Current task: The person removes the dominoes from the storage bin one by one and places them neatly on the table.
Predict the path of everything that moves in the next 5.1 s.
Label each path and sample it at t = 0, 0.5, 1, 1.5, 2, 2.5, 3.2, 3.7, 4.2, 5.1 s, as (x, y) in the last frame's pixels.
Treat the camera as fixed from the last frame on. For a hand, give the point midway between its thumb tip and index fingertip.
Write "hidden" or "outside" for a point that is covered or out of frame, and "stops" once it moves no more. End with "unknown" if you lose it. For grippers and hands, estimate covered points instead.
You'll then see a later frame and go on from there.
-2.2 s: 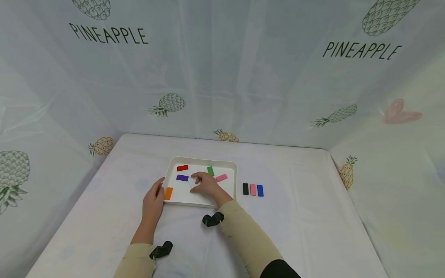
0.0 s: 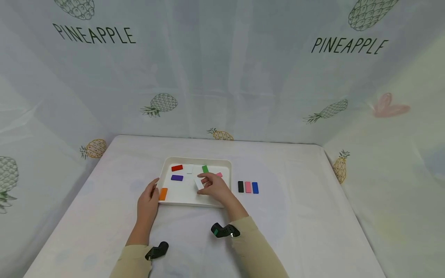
white domino: (199, 184) (214, 180) (232, 182) (253, 179) (262, 181) (263, 185) stops
right hand: (197, 187) (213, 182) (232, 185) (254, 181) (264, 184) (265, 188) stops

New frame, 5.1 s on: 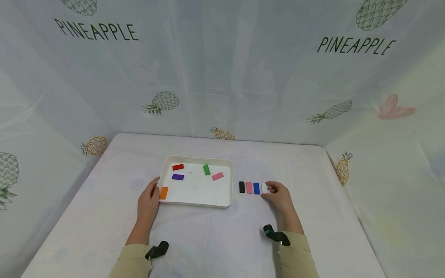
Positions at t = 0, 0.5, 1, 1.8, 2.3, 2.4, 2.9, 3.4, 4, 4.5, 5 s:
right hand: (267, 192) (267, 191) (265, 190) (228, 183) (214, 178) (212, 177) (208, 174) stops

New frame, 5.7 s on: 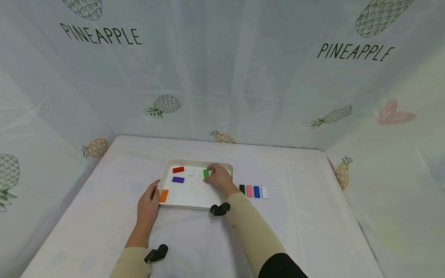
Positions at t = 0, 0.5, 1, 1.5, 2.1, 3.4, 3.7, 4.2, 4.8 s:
green domino: (206, 174) (207, 178) (204, 182) (206, 182) (220, 182) (267, 186) (269, 189) (273, 190) (272, 192)
right hand: (206, 176) (206, 181) (203, 186) (205, 185) (220, 185) (270, 189) (272, 191) (276, 193) (275, 195)

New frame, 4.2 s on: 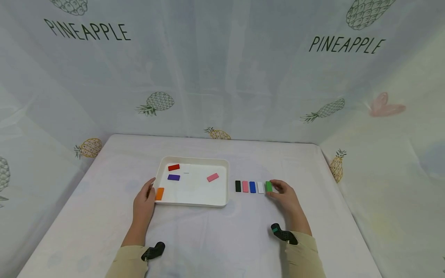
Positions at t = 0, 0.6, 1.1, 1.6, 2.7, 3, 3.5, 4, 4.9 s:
right hand: (271, 189) (271, 190) (271, 190) (271, 191) (271, 190) (271, 190) (268, 187) (242, 188) (215, 178)

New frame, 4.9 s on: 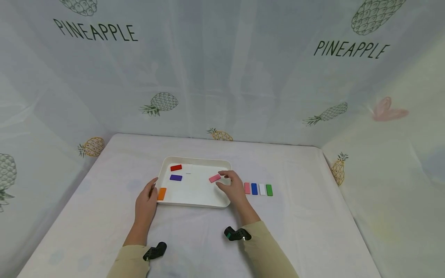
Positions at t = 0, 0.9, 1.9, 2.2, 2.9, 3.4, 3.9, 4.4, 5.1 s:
right hand: (218, 179) (213, 181) (214, 183) (214, 184) (212, 185) (212, 186) (212, 186) (212, 188) (216, 188)

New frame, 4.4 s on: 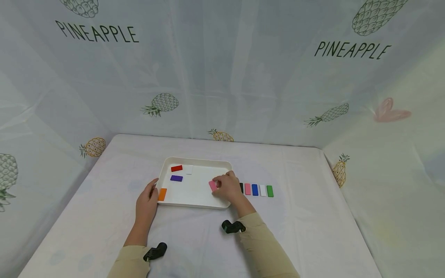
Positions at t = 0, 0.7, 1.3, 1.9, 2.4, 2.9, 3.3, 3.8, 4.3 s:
pink domino: (213, 186) (217, 186) (231, 189) (240, 198) stops
right hand: (213, 189) (216, 189) (230, 193) (240, 202) (242, 205) stops

